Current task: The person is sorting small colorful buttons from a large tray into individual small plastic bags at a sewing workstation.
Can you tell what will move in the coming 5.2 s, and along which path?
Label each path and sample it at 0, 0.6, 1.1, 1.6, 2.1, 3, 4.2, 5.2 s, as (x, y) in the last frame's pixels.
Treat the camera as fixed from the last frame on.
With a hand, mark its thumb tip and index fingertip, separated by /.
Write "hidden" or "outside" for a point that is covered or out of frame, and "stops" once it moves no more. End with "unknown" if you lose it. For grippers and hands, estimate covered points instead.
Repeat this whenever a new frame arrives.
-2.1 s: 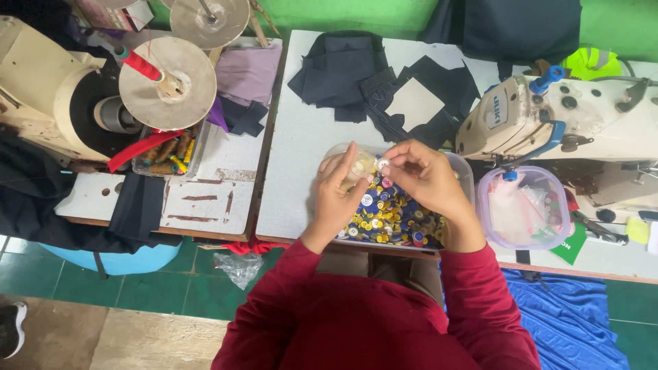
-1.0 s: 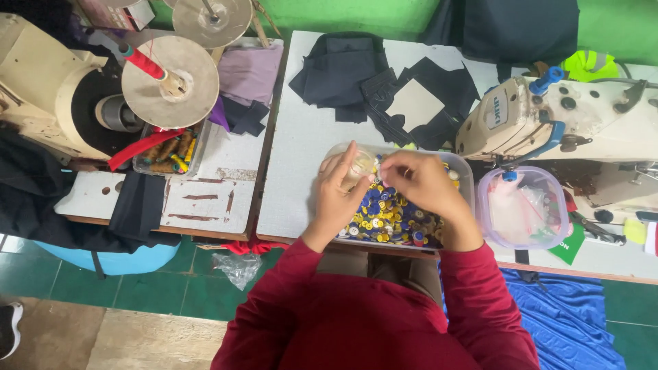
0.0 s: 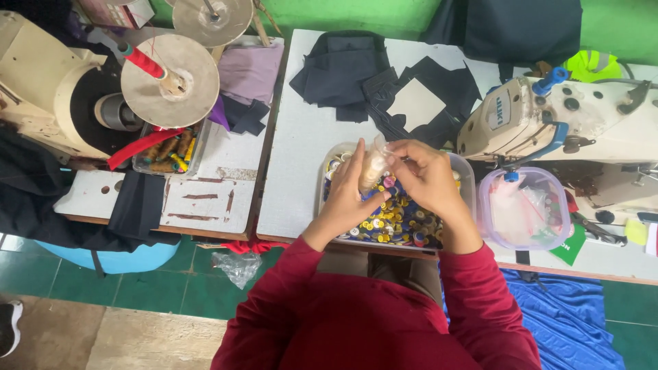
small clear bag of cream buttons: (373, 166) (377, 171) (354, 166) (353, 163) (355, 168) (370, 181) (373, 180) (379, 181)
left hand: (388, 196)/(361, 140) (385, 185)/(375, 175) (370, 173)/(358, 167) (370, 168)/(354, 160) (386, 180)/(351, 156) (390, 189)/(372, 164) (372, 170)/(374, 163) (377, 171)/(373, 167)
right hand: (390, 159)/(387, 157) (385, 167)/(390, 131) (400, 151)/(392, 150) (353, 225)/(350, 222) (394, 198)/(388, 194) (389, 174)/(378, 173) (384, 167)/(382, 165) (390, 168)/(388, 167)

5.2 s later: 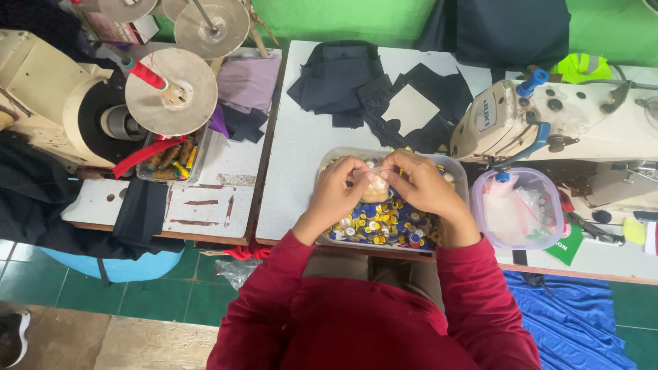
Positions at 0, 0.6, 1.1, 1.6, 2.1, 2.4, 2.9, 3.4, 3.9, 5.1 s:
small clear bag of cream buttons: (375, 186) (377, 186) (369, 189) (360, 174) (378, 122) (379, 131) (386, 130) stops
left hand: (374, 176)/(369, 172) (365, 176)/(363, 172) (363, 182)/(365, 176) (353, 161)/(356, 162) (356, 126)/(359, 103) (357, 150)/(363, 133) (362, 165)/(367, 150) (372, 191)/(378, 180) (372, 190)/(377, 179) (368, 157)/(393, 164)
right hand: (386, 173)/(384, 172) (387, 175)/(386, 175) (375, 179)/(373, 180) (371, 160)/(370, 161) (398, 108)/(395, 107) (395, 120)/(392, 116) (384, 149)/(384, 127) (490, 200)/(482, 195) (491, 212)/(500, 195) (378, 191)/(372, 190)

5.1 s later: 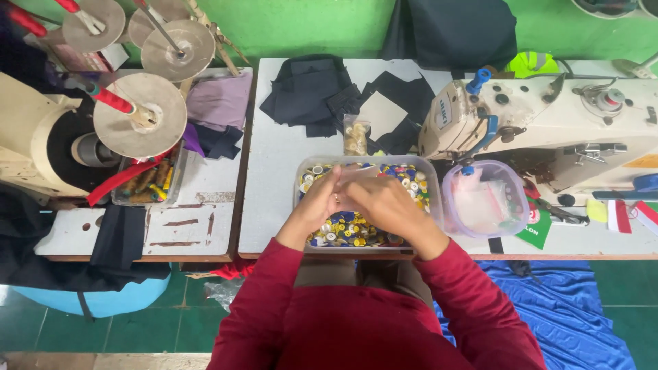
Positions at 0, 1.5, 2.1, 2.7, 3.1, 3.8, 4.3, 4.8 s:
small clear zip bag: (355, 176) (350, 195) (349, 189) (351, 184) (349, 187) (346, 176) (350, 183) (341, 184)
left hand: (340, 162)/(365, 168) (350, 181)/(353, 178) (346, 178)/(348, 179) (347, 179)/(349, 172) (349, 184)/(344, 179) (338, 184)/(334, 187) (370, 205)/(346, 155) (351, 194)/(348, 172)
right hand: (353, 194)/(347, 193) (360, 178)/(356, 172) (350, 174)/(358, 190) (356, 171)/(355, 172) (347, 182)/(349, 177) (356, 184)/(359, 179) (365, 177)/(351, 184) (346, 195)/(345, 194)

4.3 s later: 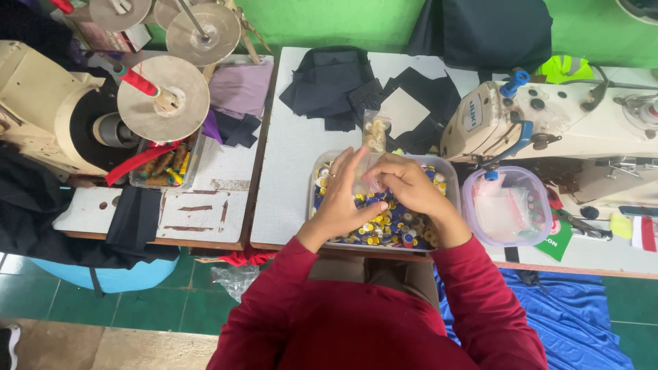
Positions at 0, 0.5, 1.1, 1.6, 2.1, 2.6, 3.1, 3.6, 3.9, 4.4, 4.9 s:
small clear zip bag: (367, 180) (358, 180) (358, 182) (340, 171) (339, 170) (338, 174) (348, 181) (345, 180) stops
left hand: (387, 203)/(366, 150) (367, 190)/(365, 168) (367, 193)/(363, 162) (360, 176)/(339, 160) (366, 178)/(339, 159) (363, 173)/(341, 161) (366, 181)/(347, 174) (362, 180)/(346, 171) stops
right hand: (383, 174)/(368, 181) (363, 192)/(362, 190) (357, 196)/(351, 181) (360, 186)/(359, 187) (355, 193)/(352, 195) (357, 190)/(360, 187) (366, 180)/(365, 175) (351, 175)/(351, 170) (354, 215)/(348, 214) (350, 228)/(349, 227) (354, 177)/(355, 170)

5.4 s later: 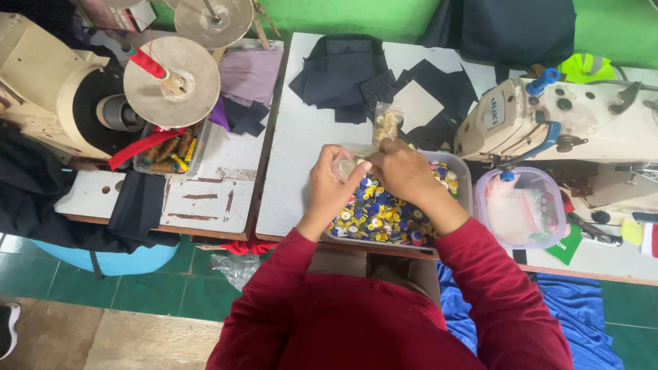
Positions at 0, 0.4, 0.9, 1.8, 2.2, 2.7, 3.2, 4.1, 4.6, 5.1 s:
small clear zip bag: (345, 166) (347, 167) (354, 172) (359, 169) (352, 161) (350, 159) (348, 160) (361, 167) (347, 158) (347, 159)
left hand: (370, 166)/(346, 159) (369, 166)/(347, 159) (379, 179)/(357, 163) (382, 191)/(366, 145) (377, 176)/(355, 144) (372, 170)/(349, 139) (371, 169)/(347, 137) (381, 183)/(364, 148) (367, 167)/(344, 140) (366, 166)/(344, 139)
right hand: (377, 170)/(378, 168) (388, 170)/(380, 167) (374, 164)/(375, 155) (381, 171)/(372, 174) (378, 169)/(377, 164) (377, 179)/(379, 172) (368, 172)/(368, 172) (378, 158)/(375, 144) (372, 167)/(368, 165) (370, 166)/(369, 164)

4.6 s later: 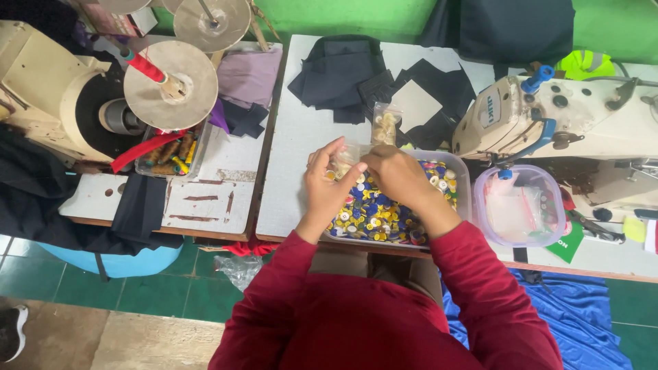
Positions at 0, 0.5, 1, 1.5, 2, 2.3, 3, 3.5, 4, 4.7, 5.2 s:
left hand: (365, 168)/(342, 141) (365, 167)/(342, 141) (367, 167)/(344, 140) (371, 174)/(355, 145) (366, 169)/(344, 142) (362, 164)/(337, 140) (371, 174)/(351, 145) (354, 161)/(331, 139) (350, 159)/(327, 139) (375, 175)/(355, 147) (369, 173)/(361, 148)
right hand: (371, 168)/(367, 166) (369, 167)/(367, 165) (363, 180)/(363, 181) (367, 149)/(362, 146) (382, 140)/(378, 136) (366, 170)/(363, 165) (364, 158)/(358, 153) (347, 186)/(352, 179) (354, 169)/(353, 168) (377, 147)/(373, 140) (367, 164)/(363, 162)

